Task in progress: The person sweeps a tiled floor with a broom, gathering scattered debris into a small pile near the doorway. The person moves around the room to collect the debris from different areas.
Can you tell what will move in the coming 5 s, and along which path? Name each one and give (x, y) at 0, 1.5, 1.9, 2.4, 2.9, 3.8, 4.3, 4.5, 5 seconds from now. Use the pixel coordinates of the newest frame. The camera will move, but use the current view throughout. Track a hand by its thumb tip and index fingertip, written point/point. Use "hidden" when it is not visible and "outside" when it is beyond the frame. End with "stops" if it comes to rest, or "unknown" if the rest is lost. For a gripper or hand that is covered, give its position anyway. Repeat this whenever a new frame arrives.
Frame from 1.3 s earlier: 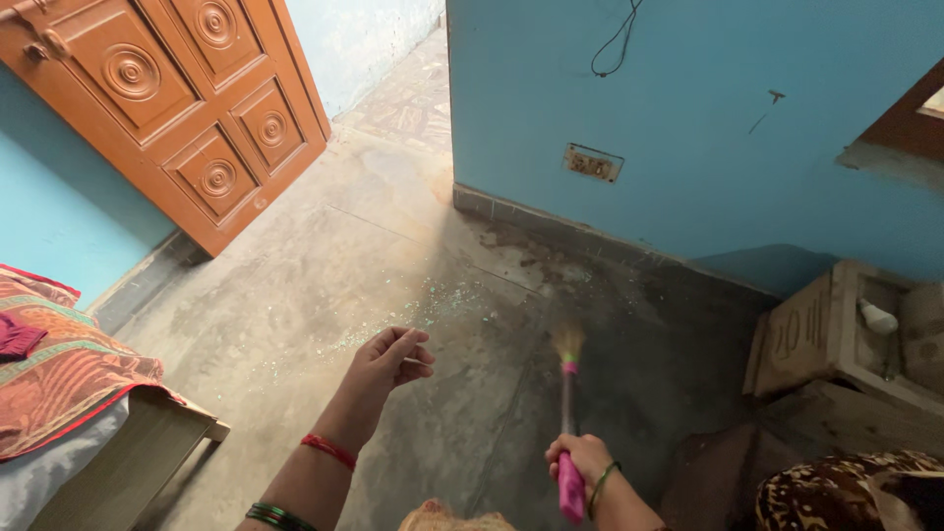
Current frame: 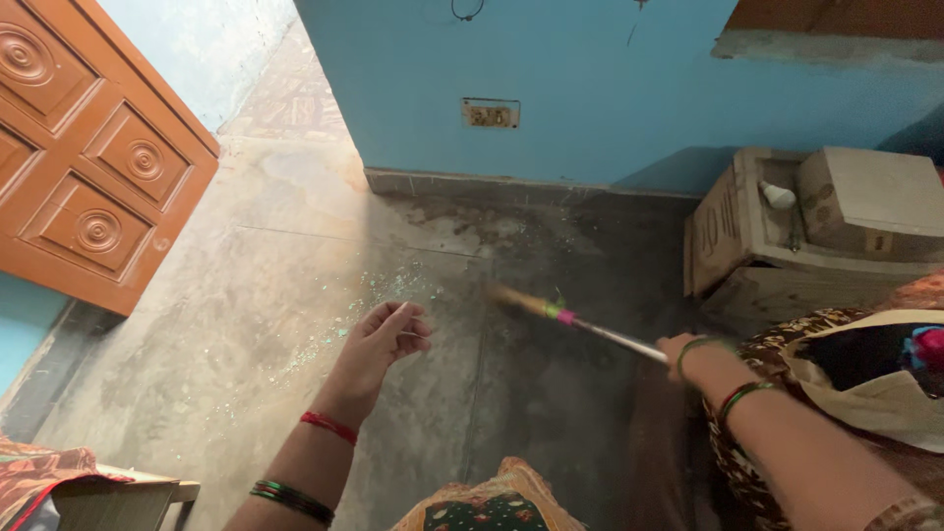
grass broom with pink and silver handle: (597, 330) (494, 323) (483, 334) (503, 342) (500, 338) (507, 330) (567, 351) (505, 332) (579, 352)
left hand: (404, 307)/(421, 314) (357, 217)/(373, 228) (346, 220)/(360, 229) (362, 219)/(375, 230) (361, 218)/(374, 229) (375, 217)/(390, 230) (371, 224)/(386, 236) (382, 220)/(396, 232) (363, 221)/(380, 234)
right hand: (676, 378)/(667, 355) (500, 368)/(511, 362) (485, 375)/(497, 369) (509, 398)/(523, 382) (507, 396)/(521, 376) (513, 375)/(533, 366) (527, 369)/(527, 372) (494, 358)/(497, 365) (542, 392)/(541, 397)

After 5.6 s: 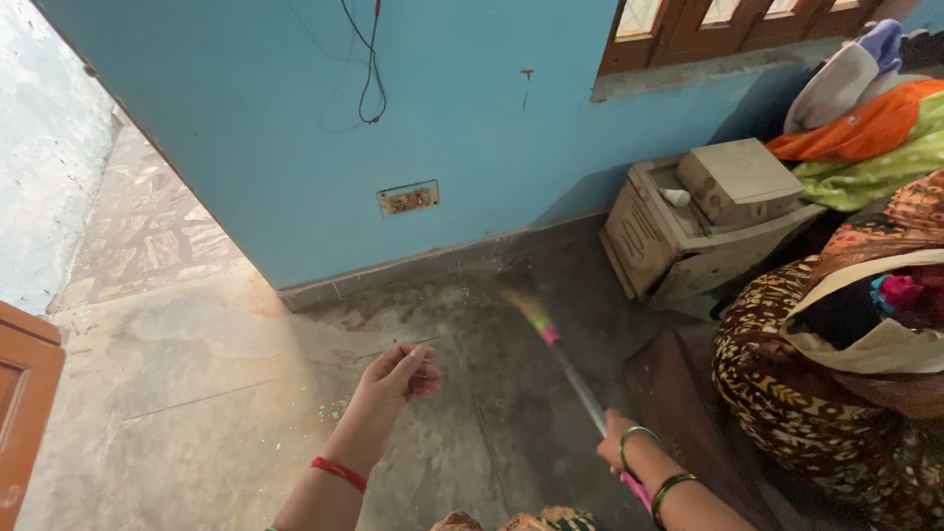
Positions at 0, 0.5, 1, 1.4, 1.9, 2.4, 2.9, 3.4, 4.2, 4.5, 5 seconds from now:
grass broom with pink and silver handle: (574, 381) (596, 375) (650, 338) (619, 323) (643, 317) (658, 267) (635, 279) (660, 239) (634, 244) (574, 273) (625, 282)
left hand: (415, 350)/(430, 357) (457, 302)/(469, 311) (494, 262)/(503, 270) (534, 236)/(539, 227) (514, 239)/(523, 228) (573, 217)/(580, 219) (559, 229)/(566, 230) (564, 216)/(570, 218) (551, 228)/(558, 226) (530, 232)/(537, 233) (523, 243)/(529, 240)
right hand: (606, 449)/(612, 419) (621, 426)/(624, 414) (654, 381)/(655, 378) (659, 368)/(651, 352) (653, 352)/(659, 347) (658, 291)/(656, 298) (659, 306)/(656, 304) (648, 255)/(652, 258) (631, 273)/(635, 278) (599, 300)/(593, 294) (624, 307)/(627, 315)

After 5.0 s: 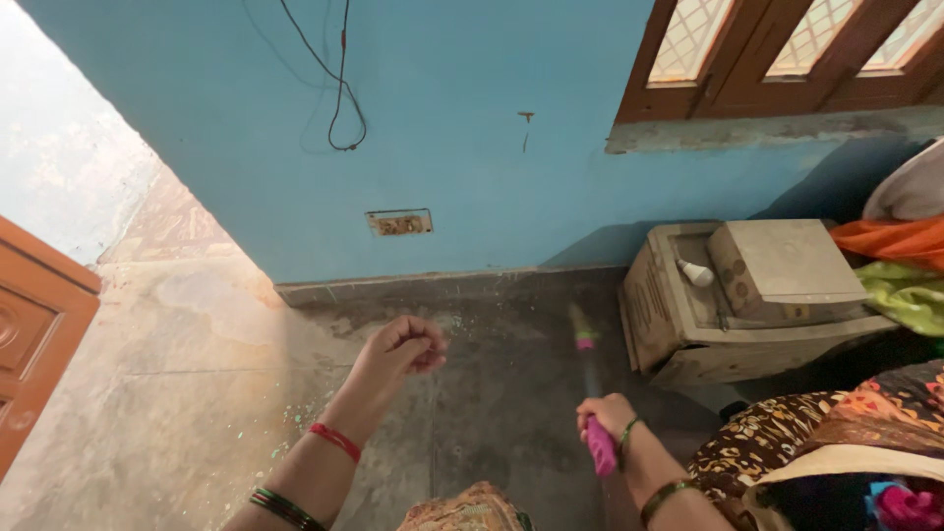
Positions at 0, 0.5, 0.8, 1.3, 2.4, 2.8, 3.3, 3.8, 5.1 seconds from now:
grass broom with pink and silver handle: (590, 378) (552, 391) (599, 374) (543, 383) (519, 391) (554, 412) (516, 420) (500, 461) (491, 435)
left hand: (427, 338)/(435, 335) (440, 337)/(450, 338) (427, 337)/(436, 335) (428, 337)/(437, 336) (371, 371)/(381, 371) (342, 374)/(354, 372) (320, 390)/(329, 389) (319, 407)/(331, 407) (276, 414)/(290, 412)
right hand: (580, 407)/(582, 417) (580, 441)/(584, 418) (594, 412)/(607, 395) (570, 434)/(570, 405) (559, 448)/(555, 421) (547, 468)/(564, 444) (528, 486)/(543, 450) (510, 513)/(519, 500) (478, 489)/(494, 471)

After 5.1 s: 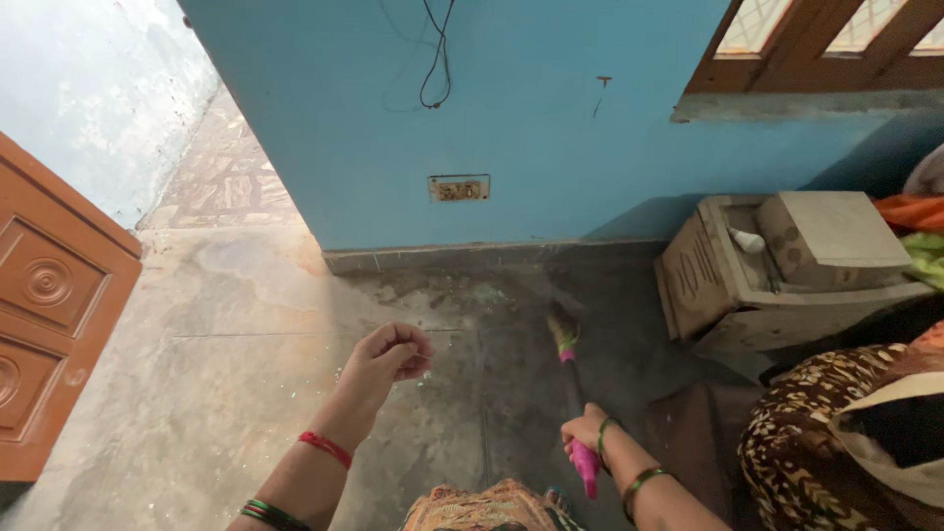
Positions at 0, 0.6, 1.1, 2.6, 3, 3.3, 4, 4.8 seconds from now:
grass broom with pink and silver handle: (572, 386) (583, 378) (556, 359) (531, 329) (513, 331) (490, 337) (491, 322) (519, 313)
left hand: (410, 347)/(422, 346) (408, 345)/(421, 343) (437, 323)/(448, 318) (441, 334)/(450, 329) (428, 352)/(438, 348) (423, 355)/(432, 351) (407, 370)/(416, 366) (425, 368)/(432, 362)
right hand: (565, 435)/(576, 420) (593, 431)/(602, 397) (600, 412)/(590, 377) (540, 374)/(542, 353) (520, 373)/(515, 355) (517, 374)/(508, 360) (522, 348)/(512, 331) (544, 336)/(542, 326)

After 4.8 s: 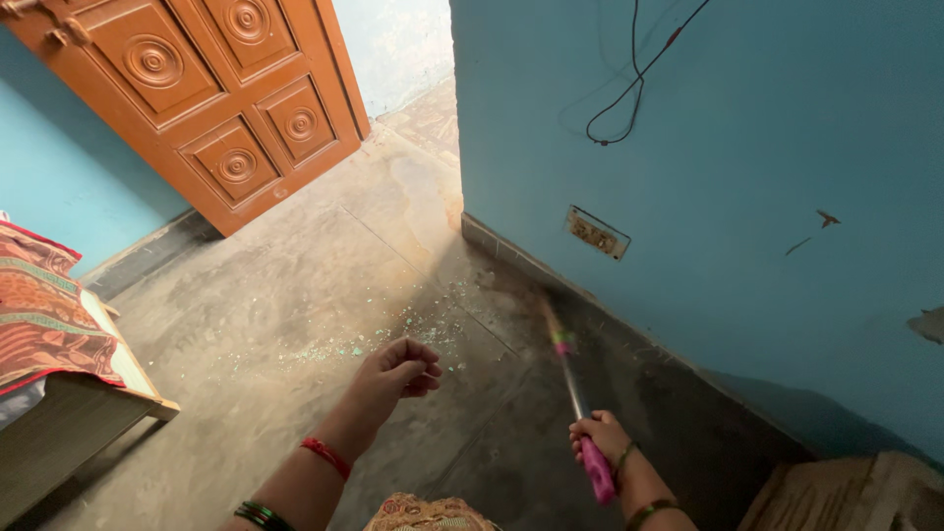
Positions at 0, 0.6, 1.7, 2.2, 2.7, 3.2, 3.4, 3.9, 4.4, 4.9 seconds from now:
grass broom with pink and silver handle: (572, 386) (553, 401) (486, 441) (471, 450) (555, 452) (575, 463) (594, 437) (617, 450) (557, 472) (550, 437)
left hand: (422, 360)/(432, 361) (370, 374)/(383, 374) (276, 446)/(290, 446) (288, 441)/(302, 438) (338, 434)/(352, 433) (381, 419)/(393, 417) (383, 419)/(394, 419) (400, 411)/(412, 410) (393, 411)/(405, 406) (377, 411)/(390, 413)
right hand: (574, 426)/(586, 415) (553, 448)/(561, 441) (485, 465)/(488, 473) (535, 520)/(554, 492) (605, 508)/(623, 496) (653, 515)/(669, 496) (644, 504)/(663, 489) (680, 505)/(696, 484) (641, 516)/(652, 492) (617, 505)/(630, 480)

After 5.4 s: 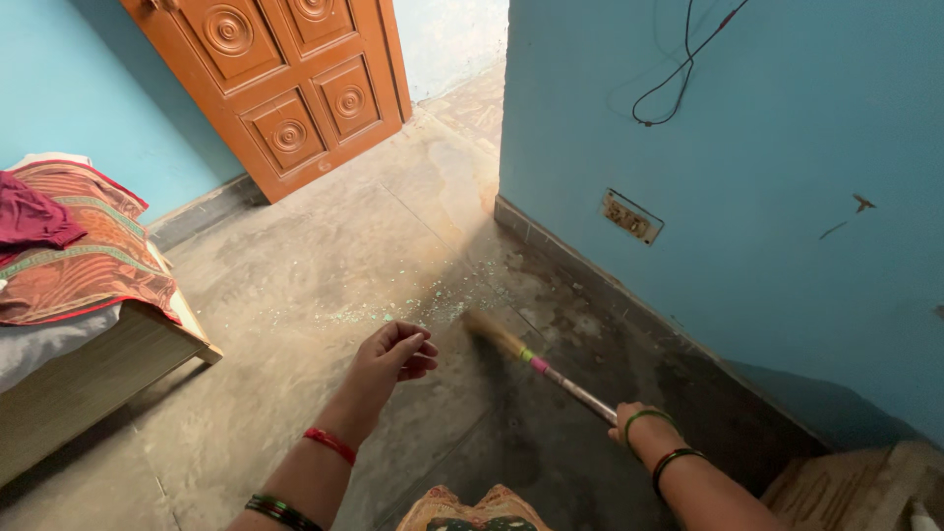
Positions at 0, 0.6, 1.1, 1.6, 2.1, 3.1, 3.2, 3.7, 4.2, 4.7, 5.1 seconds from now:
grass broom with pink and silver handle: (569, 388) (517, 421) (506, 389) (490, 391) (528, 391) (599, 373) (588, 370) (480, 323) (519, 332) (521, 336) (512, 332)
left hand: (416, 335)/(426, 339) (409, 335)/(419, 338) (404, 336)/(415, 337) (346, 359)/(360, 360) (406, 332)/(417, 337) (423, 274)/(433, 280) (424, 265)/(434, 274) (387, 248)/(396, 256) (384, 235)/(394, 244) (382, 235)/(392, 243) (396, 237)/(402, 244)
right hand: (612, 436)/(630, 429) (582, 457)/(596, 443) (568, 437)/(579, 420) (534, 426)/(554, 417) (597, 431)/(608, 418) (621, 430)/(643, 446) (587, 411)/(591, 429) (466, 336)/(470, 341) (493, 350)/(495, 352) (503, 368)/(504, 373) (504, 364)/(508, 369)

